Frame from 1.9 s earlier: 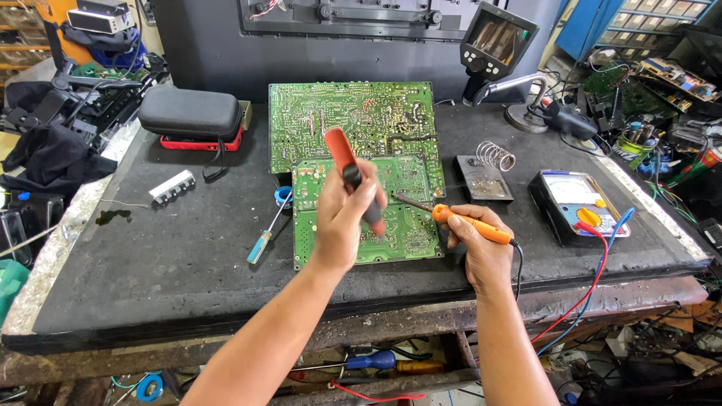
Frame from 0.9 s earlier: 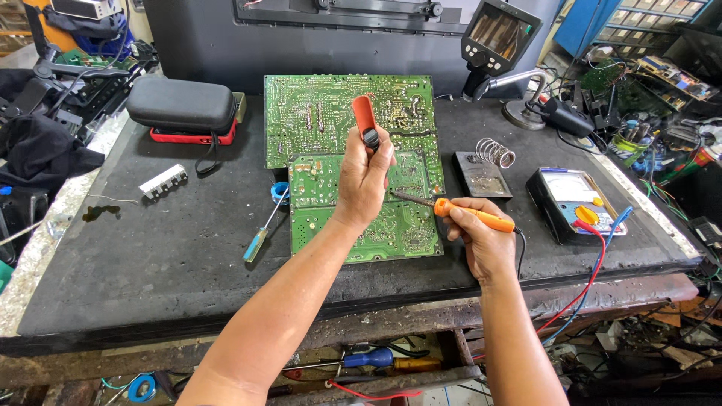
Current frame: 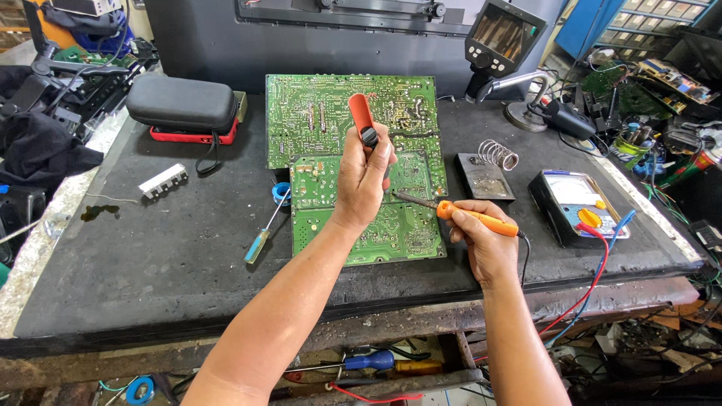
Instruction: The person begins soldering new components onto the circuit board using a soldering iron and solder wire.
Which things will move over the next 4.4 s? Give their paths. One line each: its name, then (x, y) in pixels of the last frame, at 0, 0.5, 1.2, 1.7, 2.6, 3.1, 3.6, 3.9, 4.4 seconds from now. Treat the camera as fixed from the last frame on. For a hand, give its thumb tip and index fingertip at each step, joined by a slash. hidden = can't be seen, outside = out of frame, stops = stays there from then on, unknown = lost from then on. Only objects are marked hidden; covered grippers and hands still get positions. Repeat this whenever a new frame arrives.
red and black desoldering pump: (371, 141) (363, 142) (366, 141) (369, 142) (364, 212) (371, 218) (357, 156) (361, 146) (385, 151)
left hand: (384, 143)/(386, 139) (378, 143)/(380, 138) (380, 143)/(382, 139) (383, 145)/(385, 142) (333, 168)/(380, 221) (364, 183)/(388, 220) (374, 148)/(374, 148) (375, 141)/(372, 142) (401, 153)/(402, 155)

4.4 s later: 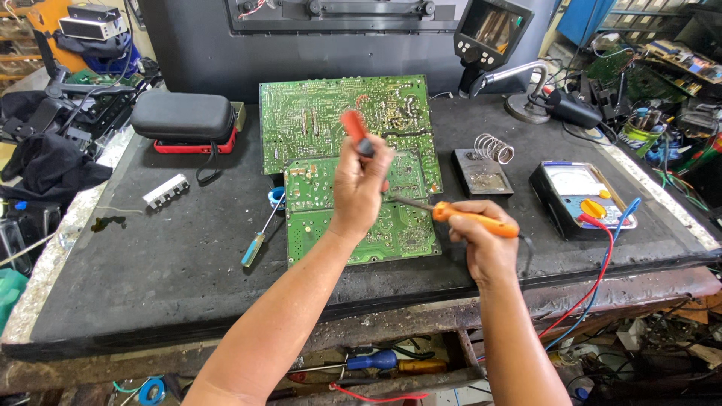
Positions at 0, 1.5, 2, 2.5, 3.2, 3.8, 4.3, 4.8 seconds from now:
red and black desoldering pump: (367, 151) (338, 154) (347, 149) (352, 152) (345, 221) (345, 232) (339, 155) (355, 149)
left hand: (382, 152)/(384, 154) (355, 148)/(354, 141) (361, 148)/(360, 139) (368, 151)/(367, 141) (326, 194)/(364, 225) (348, 202)/(361, 213) (360, 150)/(358, 147) (372, 146)/(370, 142)
right hand: (453, 218)/(459, 206) (445, 216)/(451, 202) (442, 218)/(451, 204) (444, 218)/(451, 204) (449, 215)/(456, 204) (433, 224)/(444, 211) (446, 216)/(452, 205) (444, 216)/(450, 204)

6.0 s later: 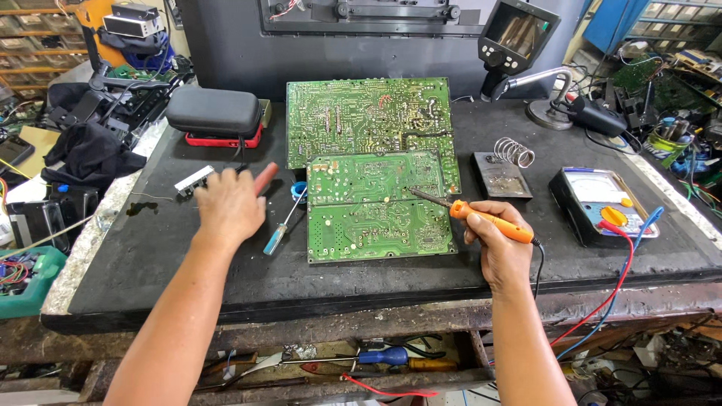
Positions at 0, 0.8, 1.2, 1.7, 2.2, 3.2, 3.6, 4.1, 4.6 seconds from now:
red and black desoldering pump: (235, 197) (244, 211) stops
small screwdriver with teal handle: (283, 224) (346, 203) (368, 211) (376, 209) (380, 210) (382, 220) (371, 224) (362, 214) (372, 200)
left hand: (262, 201)/(246, 186) (343, 201)/(349, 202) (370, 215)/(368, 214) (367, 214)/(376, 215) (372, 216)/(378, 217) (380, 231)/(384, 231) (376, 222)/(382, 220) (371, 215)/(374, 215) (373, 201)/(372, 212)

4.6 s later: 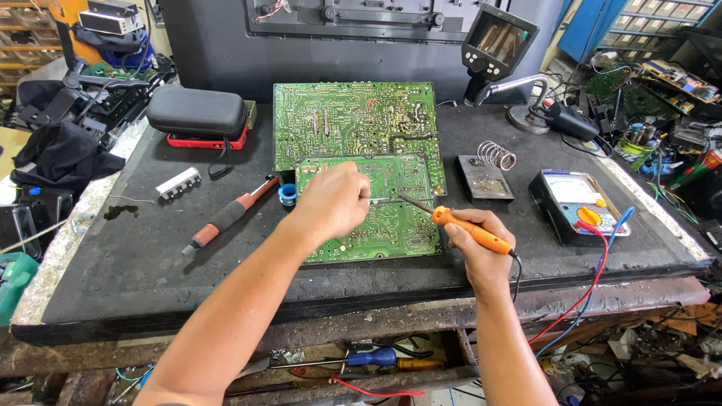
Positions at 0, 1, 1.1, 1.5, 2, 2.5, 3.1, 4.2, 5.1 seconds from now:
orange soldering iron: (455, 222) (451, 225) (449, 226) (455, 222) (457, 221) (453, 224) (449, 228) (436, 233) (428, 231)
small screwdriver with teal handle: (361, 201) (385, 152) (383, 151) (373, 152) (373, 154) stops
left hand: (361, 202)/(360, 214) (387, 145)/(388, 133) (386, 145)/(385, 134) (377, 143)/(372, 134) (378, 146)/(370, 136) (384, 151)/(374, 145) (383, 151)/(373, 147) (384, 150)/(378, 144) (377, 147)/(373, 142)
right hand: (447, 224)/(457, 212) (444, 231)/(456, 216) (442, 233)/(454, 219) (453, 223)/(459, 215) (457, 219)/(461, 212) (448, 227)/(456, 218) (443, 229)/(454, 220) (427, 242)/(428, 231) (423, 241)/(419, 234)

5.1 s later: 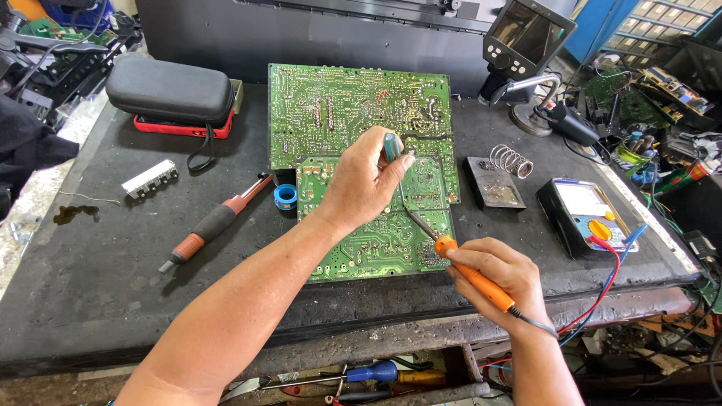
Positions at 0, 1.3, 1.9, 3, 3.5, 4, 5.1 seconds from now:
orange soldering iron: (458, 257) (459, 252) (456, 259) (470, 244) (470, 247) (472, 242) (465, 253)
left hand: (402, 155)/(397, 149) (407, 158)/(405, 155) (416, 165)/(413, 159) (410, 167)/(402, 158) (411, 167)/(410, 159) (410, 164)/(410, 165) (404, 166)/(404, 163)
right hand: (451, 268)/(449, 260) (446, 262)/(445, 249) (444, 273)/(447, 256) (459, 255)/(470, 236) (461, 256)/(472, 237) (464, 246)/(475, 231) (449, 262)/(462, 245)

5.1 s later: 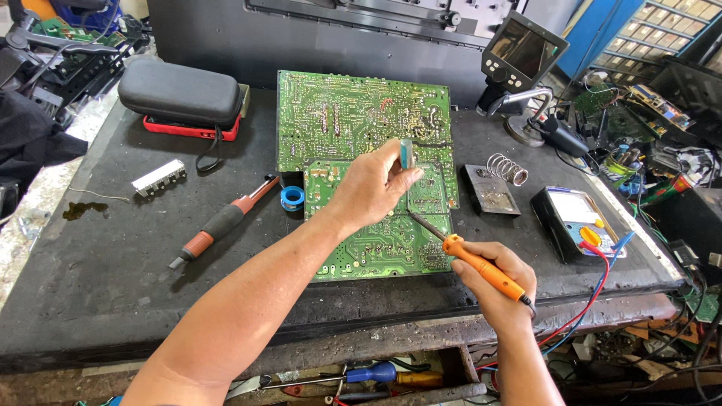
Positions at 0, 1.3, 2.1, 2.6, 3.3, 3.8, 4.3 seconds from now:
red and black desoldering pump: (224, 220) (224, 220) (224, 220) (224, 220) (224, 220) (224, 220) (219, 198)
orange soldering iron: (466, 254) (467, 252) (477, 233) (474, 236) stops
small screwdriver with teal handle: (406, 174) (405, 173) (403, 171) (388, 156) (281, 222) (284, 235) (284, 235)
left hand: (410, 170)/(410, 167) (408, 168)/(409, 166) (408, 169)/(407, 167) (402, 159)/(399, 155) (283, 228)/(283, 225) (286, 229)/(280, 225) (239, 205)/(214, 189)
right hand: (451, 263)/(463, 246) (456, 261)/(465, 246) (476, 228)/(478, 228) (472, 234)/(476, 229) stops

